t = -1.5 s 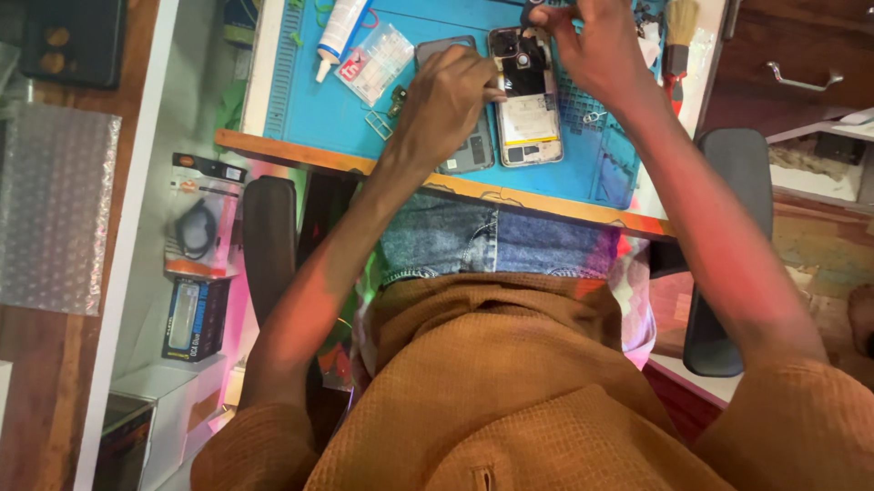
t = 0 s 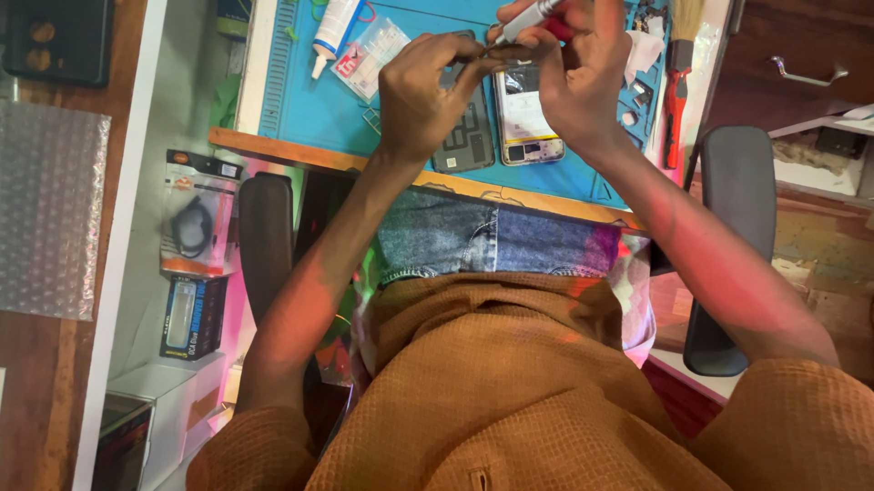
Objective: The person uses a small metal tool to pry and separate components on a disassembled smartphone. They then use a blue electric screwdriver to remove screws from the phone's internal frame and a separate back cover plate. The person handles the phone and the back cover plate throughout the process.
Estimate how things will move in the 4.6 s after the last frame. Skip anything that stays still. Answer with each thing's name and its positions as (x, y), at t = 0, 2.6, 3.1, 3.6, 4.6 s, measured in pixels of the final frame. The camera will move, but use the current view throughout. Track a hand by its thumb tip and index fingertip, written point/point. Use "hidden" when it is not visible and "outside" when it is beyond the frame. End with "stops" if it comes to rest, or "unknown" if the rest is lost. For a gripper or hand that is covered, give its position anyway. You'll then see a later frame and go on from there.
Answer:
small silver screwdriver: (527, 19) hidden (512, 26) (486, 40) (507, 28)
left hand: (498, 65)/(476, 51) (454, 56)/(447, 31) (453, 72)/(445, 38) (445, 69)/(447, 40) (467, 91)/(463, 73)

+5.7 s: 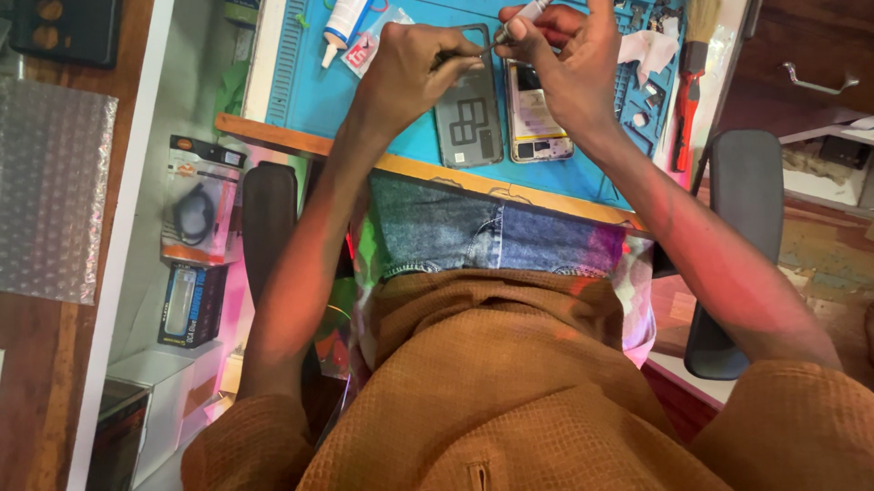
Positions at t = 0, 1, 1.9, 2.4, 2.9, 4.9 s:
small silver screwdriver: (527, 15) (524, 15) (527, 12) (557, 16) (581, 19) hidden
left hand: (480, 65)/(479, 51) (483, 46)/(482, 28) (485, 45)/(484, 29) (464, 47)/(465, 42) (488, 84)/(508, 71) (479, 88)/(508, 63)
right hand: (518, 25)/outside (539, 11)/outside (535, 12)/outside outside outside unknown

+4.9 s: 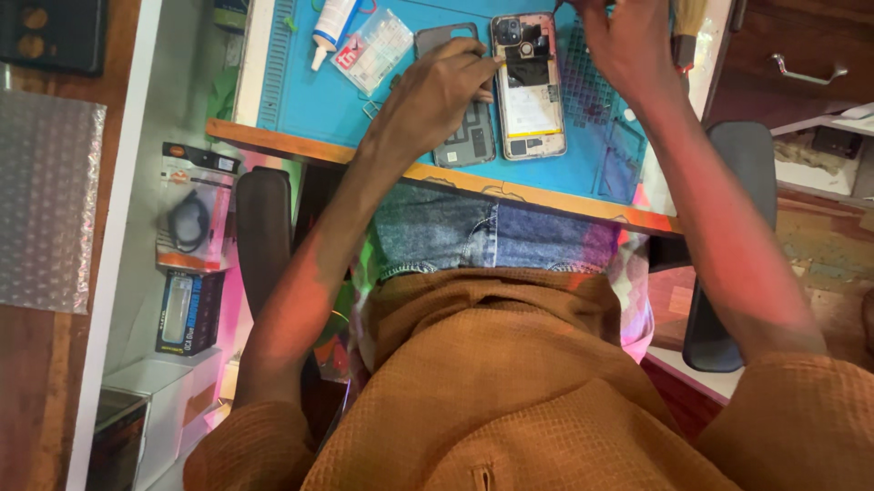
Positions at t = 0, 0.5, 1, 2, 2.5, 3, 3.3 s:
small silver screwdriver: hidden hidden hidden (528, 11) (546, 4) (560, 5) (559, 7)
left hand: (470, 82)/(498, 56) (480, 82)/(497, 64) (491, 67)/(489, 59) (495, 59)/(481, 49) (495, 60)/(478, 50) (492, 80)/(477, 73) (496, 80)/(477, 72)

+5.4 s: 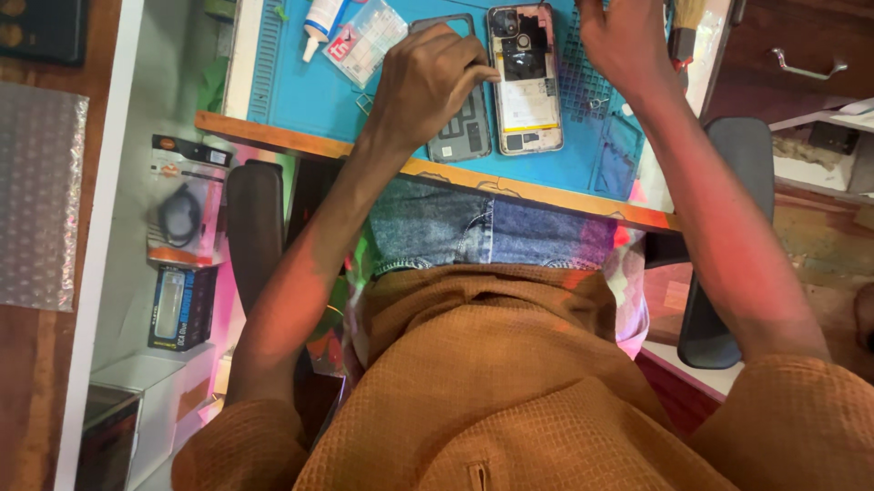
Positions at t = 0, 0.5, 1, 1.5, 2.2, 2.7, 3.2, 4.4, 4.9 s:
small silver screwdriver: hidden hidden hidden (516, 15) (521, 10) (555, 4) (551, 4) (552, 4) (543, 1)
left hand: (498, 75)/(474, 67) (497, 77)/(475, 65) (499, 75)/(480, 61) (499, 56)/(483, 45) (491, 42)/(481, 33) (493, 44)/(481, 34) (495, 44)/(486, 37) (502, 55)/(487, 52) (502, 58)/(485, 55)

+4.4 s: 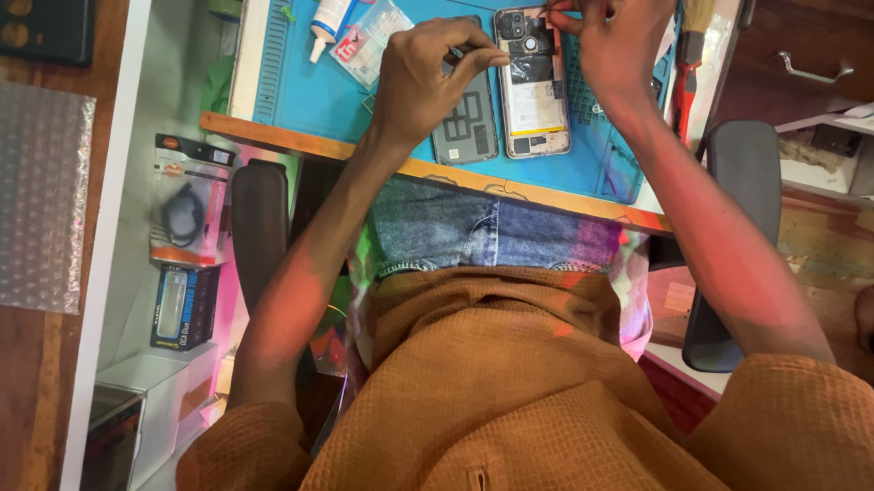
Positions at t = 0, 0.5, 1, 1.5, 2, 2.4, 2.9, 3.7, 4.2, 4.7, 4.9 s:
small silver screwdriver: (557, 5) (548, 3) outside outside outside outside (550, 1) (551, 8) outside outside outside
left hand: (507, 58)/(492, 54) (506, 61)/(490, 57) (505, 66)/(488, 60) (503, 76)/(486, 64) (506, 71)/(484, 65) (506, 73)/(486, 60) (498, 44)/(488, 37) (501, 51)/(489, 40) (505, 52)/(478, 1) (502, 100)/(490, 51) (501, 101)/(490, 50)
right hand: outside outside outside outside outside outside (555, 12)/outside (543, 24)/outside outside stops

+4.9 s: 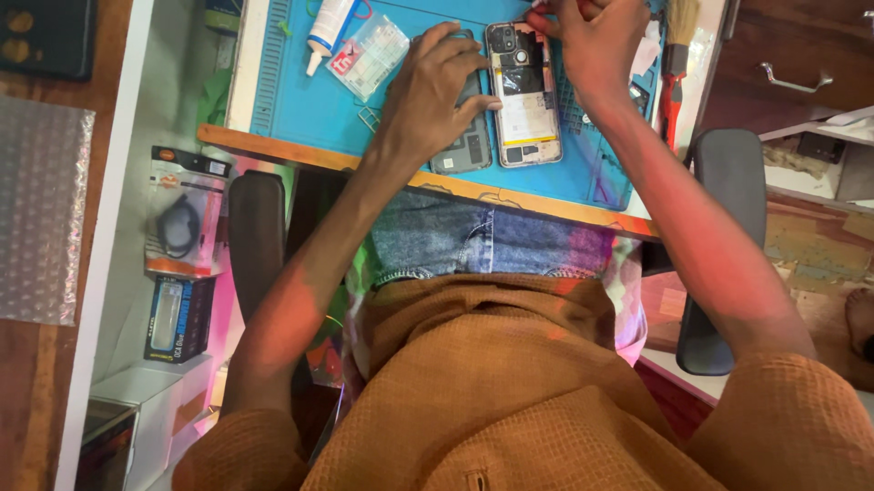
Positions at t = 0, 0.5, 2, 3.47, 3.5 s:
small silver screwdriver: (545, 7) (544, 7) (537, 10) (524, 0) outside

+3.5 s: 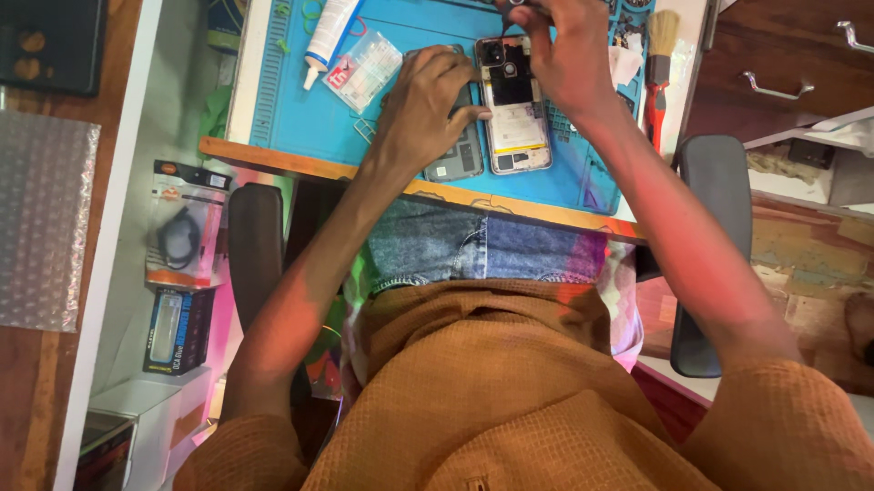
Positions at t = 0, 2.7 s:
opened smartphone: (513, 105) (468, 52)
small silver screwdriver: (511, 11) (563, 28)
left hand: (487, 117)/(474, 72) outside

